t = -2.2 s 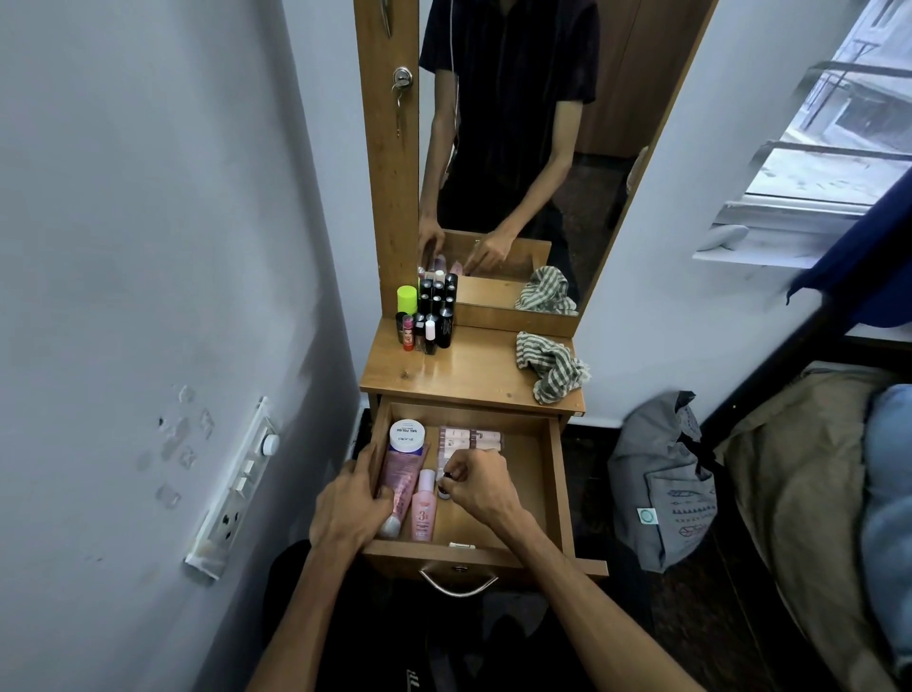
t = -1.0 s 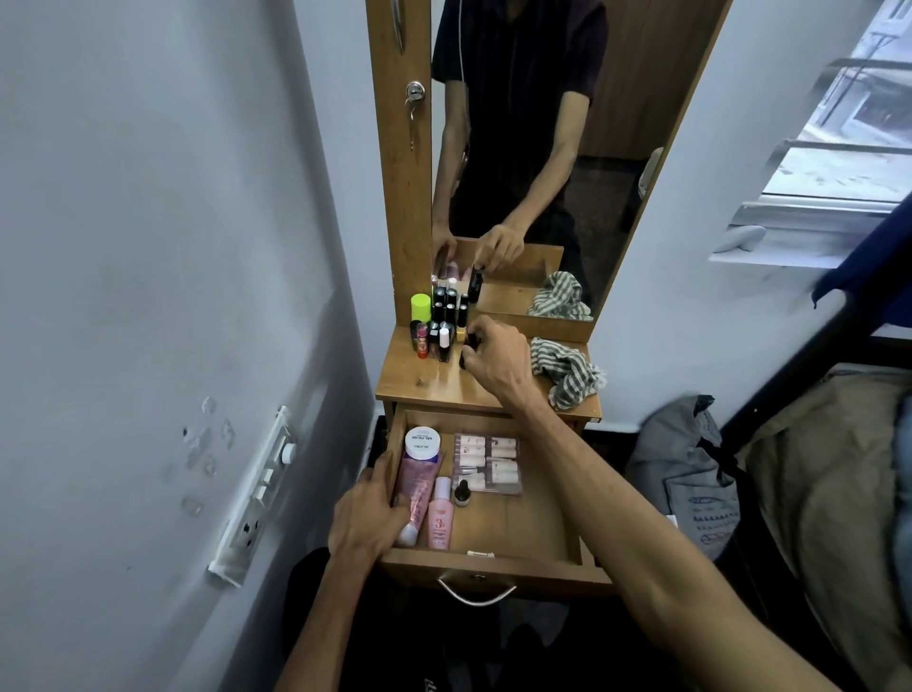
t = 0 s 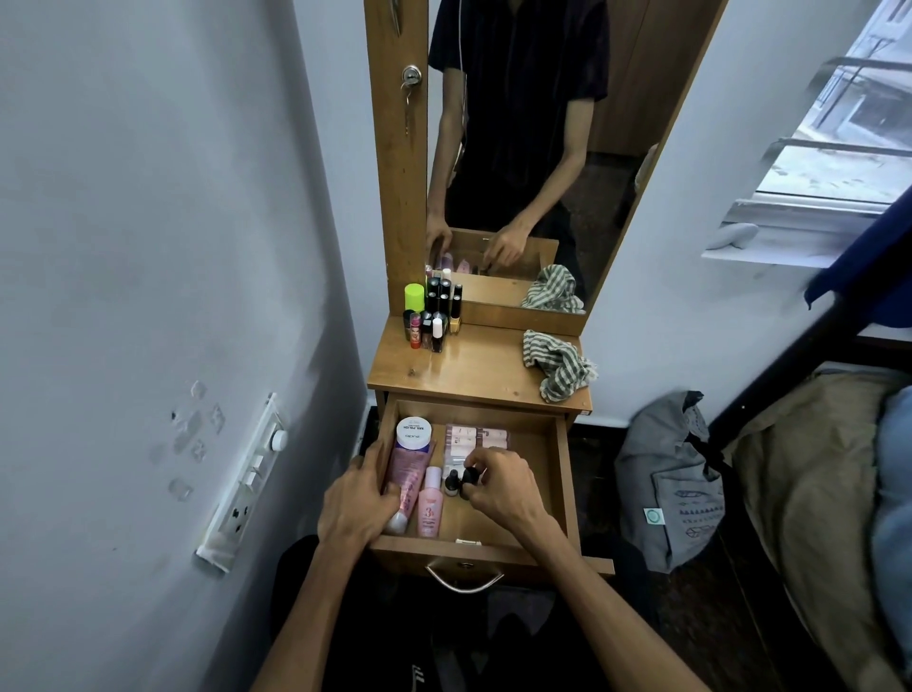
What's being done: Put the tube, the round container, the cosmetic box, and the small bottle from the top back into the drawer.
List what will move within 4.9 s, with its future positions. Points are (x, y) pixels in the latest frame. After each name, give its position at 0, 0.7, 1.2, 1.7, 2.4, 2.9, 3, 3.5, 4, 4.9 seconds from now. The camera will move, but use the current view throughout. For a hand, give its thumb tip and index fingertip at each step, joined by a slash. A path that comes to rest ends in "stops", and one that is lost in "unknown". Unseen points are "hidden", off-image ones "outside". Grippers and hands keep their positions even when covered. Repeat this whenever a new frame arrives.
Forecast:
white-capped dark nail polish: (437, 334) (438, 327) (458, 350) (494, 468) (486, 485) stops
pink-red nail polish: (415, 332) (415, 332) (415, 332) (415, 332) (415, 332) (415, 332) (415, 332) (415, 332) (421, 357) (433, 406)
small dark nail polish: (426, 328) (426, 328) (426, 328) (426, 328) (426, 328) (426, 328) (426, 328) (430, 324) (427, 322) (489, 402)
left hand: (399, 481)/(378, 436) (400, 481)/(379, 436) (399, 480)/(378, 434) (402, 483)/(382, 438) (403, 482)/(379, 438) (396, 478)/(382, 447) (391, 476)/(382, 453) (400, 366)/(398, 349) (417, 325)/(418, 307) (434, 410)/(435, 393)
right hand: (463, 486)/(466, 466) (433, 324)/(437, 308) (460, 347)/(466, 347) (492, 465)/(500, 464) (482, 482)/(486, 463) (445, 338)/(441, 327) (437, 331)/(435, 318) (429, 324)/(430, 313) (429, 332)/(431, 325) (488, 407)/(492, 398)

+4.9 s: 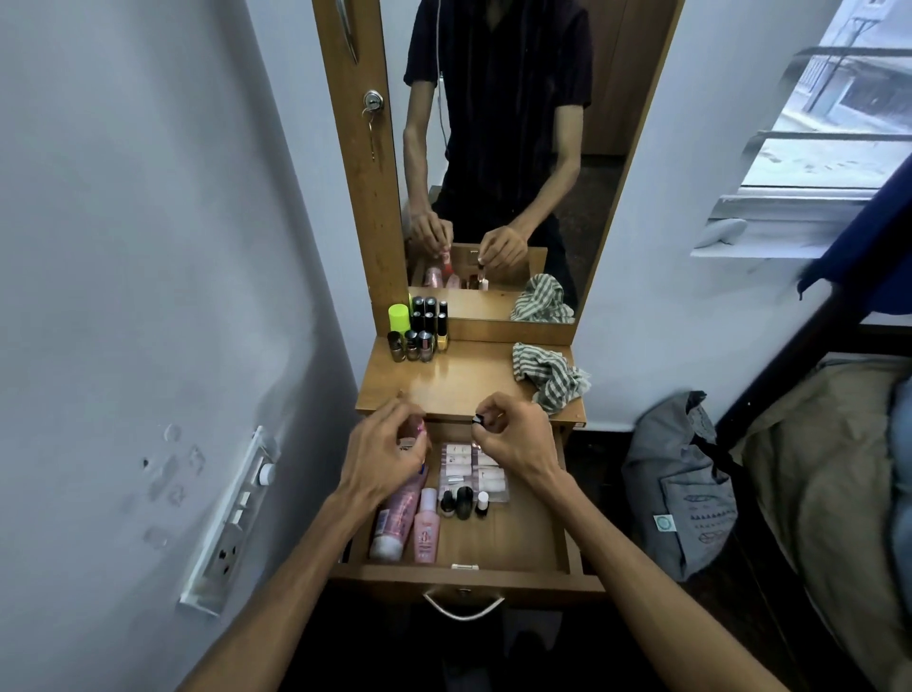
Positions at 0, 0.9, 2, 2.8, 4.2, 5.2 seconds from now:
pink-red nail polish: (420, 431) (444, 518) (451, 511) stops
small dark nail polish: (479, 422) (462, 519) stops
dark glossy-capped nail polish: (396, 347) (396, 347) (396, 347) (396, 343) (441, 524) (447, 528)
mauve glossy-capped nail polish: (426, 347) (426, 347) (426, 347) (425, 341) (488, 514) (476, 523)
left hand: (422, 436)/(421, 417) (447, 518)/(451, 510) (408, 379)/(404, 368) (398, 349)/(399, 335) (453, 545)/(454, 516) (451, 540)/(453, 522)
right hand: (477, 428)/(481, 418) (464, 522)/(454, 511) (438, 381)/(435, 370) (421, 339)/(431, 332) (484, 522)/(487, 515) (477, 527)/(472, 509)

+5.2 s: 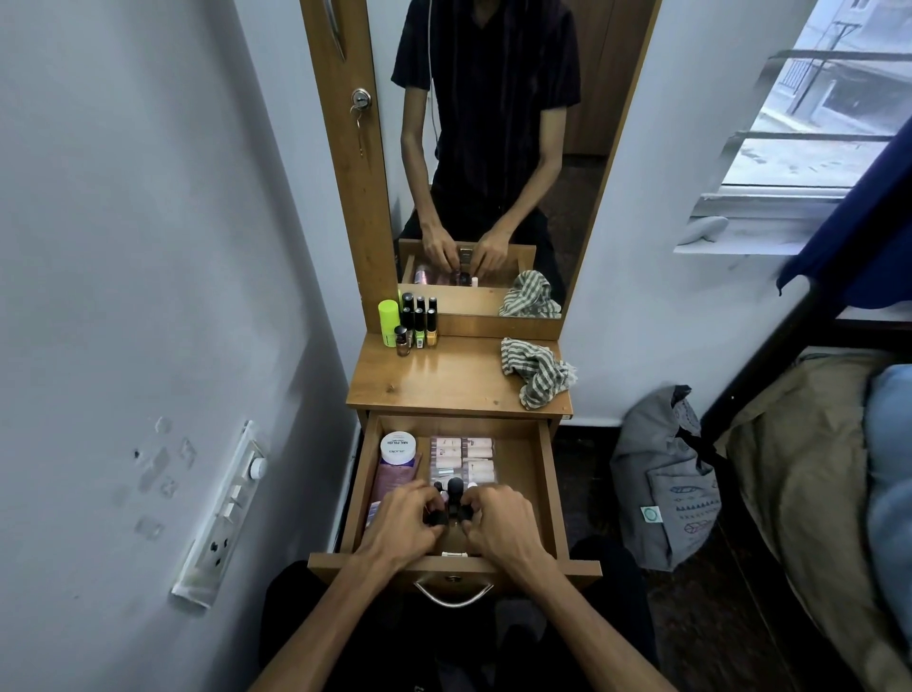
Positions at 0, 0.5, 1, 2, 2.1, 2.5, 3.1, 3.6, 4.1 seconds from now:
neon green bottle: (389, 322) (389, 322) (389, 322) (387, 324) (385, 329) (389, 351) (457, 475) (462, 523) (464, 528)
brown glossy-capped nail polish: (402, 341) (402, 341) (402, 341) (403, 340) (406, 341) (436, 356) (496, 455) (490, 510) (488, 524)
left hand: (440, 529)/(442, 512) (442, 539)/(435, 520) (410, 419)/(407, 420) (390, 328)/(385, 309) (389, 331)/(383, 314) (393, 352)/(384, 332) (464, 471)/(456, 449) (467, 527)/(462, 509) (470, 529)/(463, 514)
right hand: (466, 516)/(460, 499) (473, 490)/(469, 476) (446, 366)/(443, 364) (399, 340)/(405, 327) (401, 342)/(407, 329) (428, 356)/(431, 347) (488, 460)/(490, 450) (485, 512)/(489, 508) (488, 522)/(487, 521)

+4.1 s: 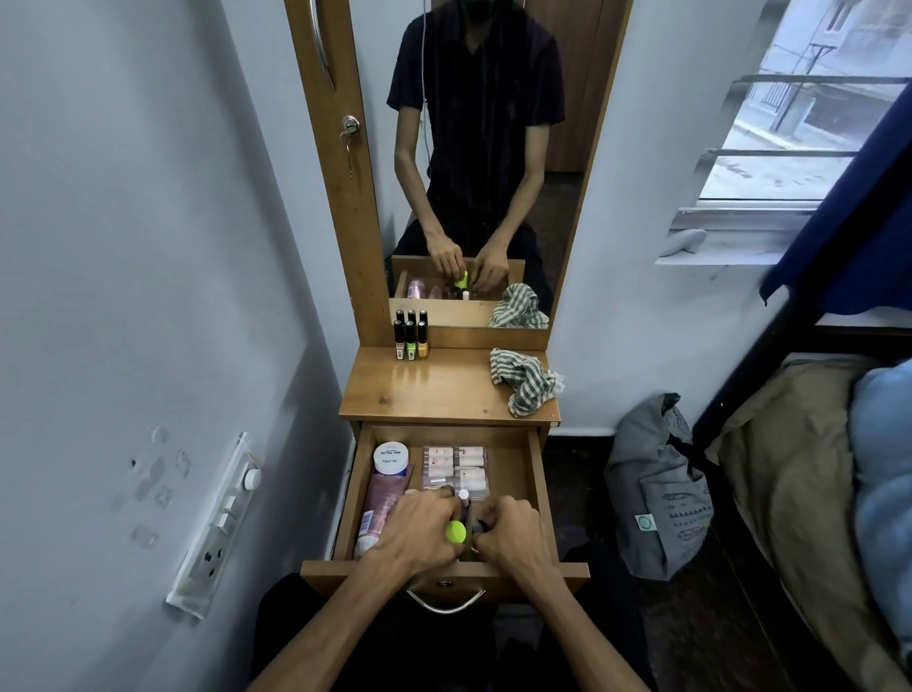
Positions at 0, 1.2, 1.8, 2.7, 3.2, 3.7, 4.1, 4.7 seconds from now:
pale nail polish with tall black cap: (399, 342) (399, 342) (400, 336) (405, 365) (471, 443) (486, 493) (481, 506) (477, 512)
yellow nail polish with tall black cap: (422, 341) (422, 341) (422, 340) (443, 366) (487, 443) (501, 496) (497, 515) (491, 518)
left hand: (460, 535)/(454, 521) (416, 402)/(416, 399) (399, 336)/(402, 315) (404, 360)/(406, 348) (474, 438)/(475, 425) (487, 488)/(494, 474) (478, 502)/(488, 493) (476, 509)/(481, 498)
right hand: (479, 529)/(478, 528) (463, 408)/(460, 412) (415, 330)/(416, 310) (443, 350)/(441, 348) (484, 429)/(487, 425) (503, 483)/(502, 481) (502, 502)/(495, 500) (498, 508)/(488, 500)

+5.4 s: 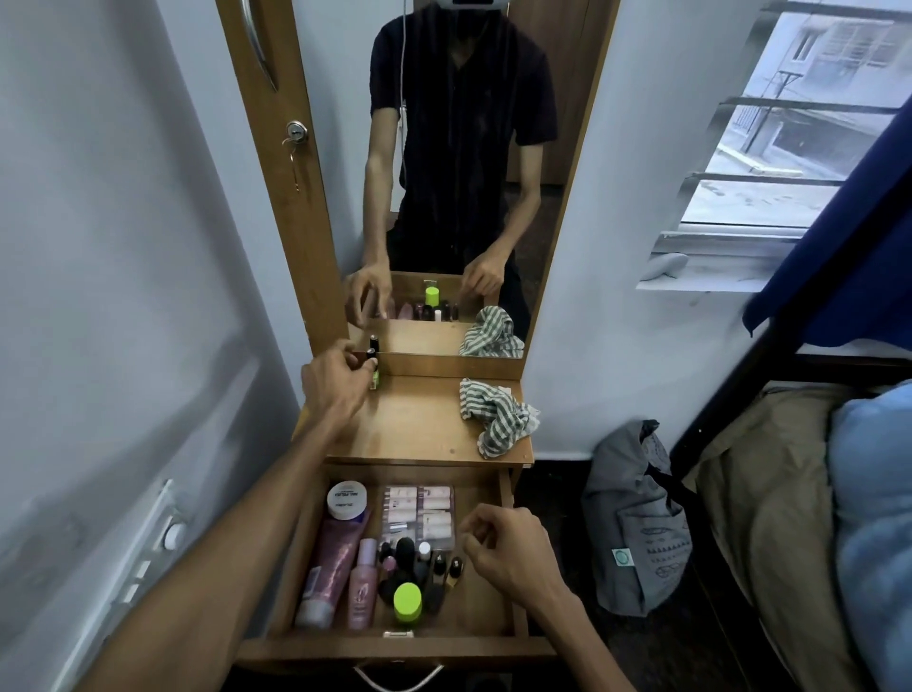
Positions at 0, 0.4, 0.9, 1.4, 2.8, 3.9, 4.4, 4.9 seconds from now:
wooden drawer: (406, 565) (406, 565) (406, 565) (406, 565) (406, 565) (401, 577) (403, 543) (407, 516)
green nail polish with tall black cap: (372, 371) (379, 362) (432, 424) (471, 491) (463, 557) (458, 574) stops
left hand: (374, 359)/(361, 351) (384, 360)/(379, 349) (436, 417)/(432, 411) (476, 497)/(471, 488) (302, 548)/(310, 543) (310, 667)/(308, 665) (318, 616)/(318, 611) (338, 567)/(336, 551)
right hand: (471, 535)/(465, 534) (478, 521)/(473, 520) (459, 499)/(459, 486) (469, 504)/(473, 493) (475, 541)/(480, 541) (463, 663)/(464, 658) (455, 613)/(457, 605) (452, 580)/(456, 551)

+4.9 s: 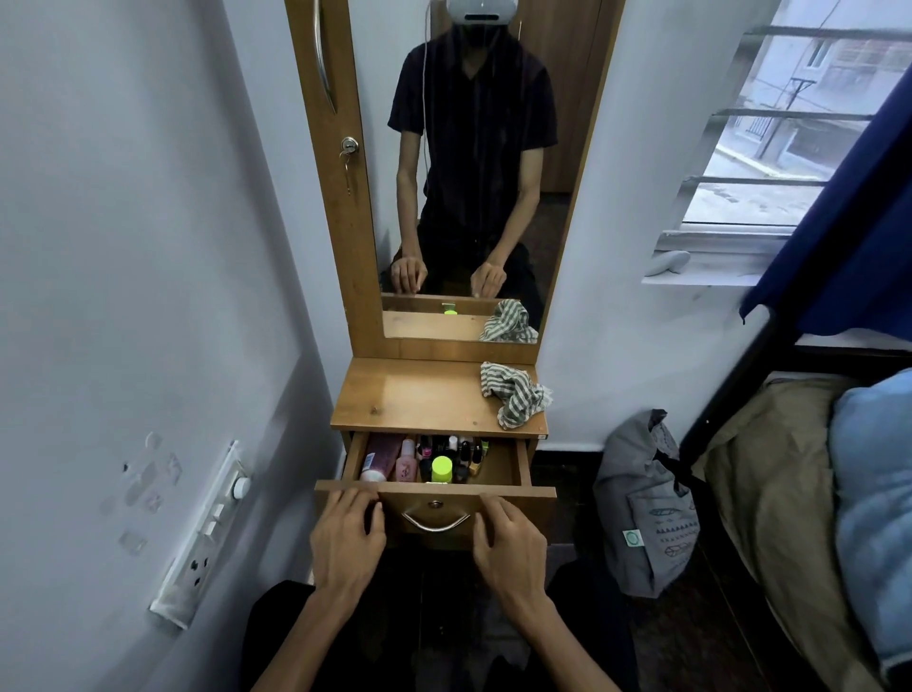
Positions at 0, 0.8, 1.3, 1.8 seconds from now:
wooden drawer: (436, 474) (438, 451) (439, 446) (438, 443)
left hand: (378, 514)/(376, 501) (411, 488)/(389, 447) (418, 484)/(393, 441) (416, 456)/(412, 443)
right hand: (476, 527)/(479, 503) (455, 494)/(472, 448) (443, 489)/(470, 440) (452, 458)/(463, 439)

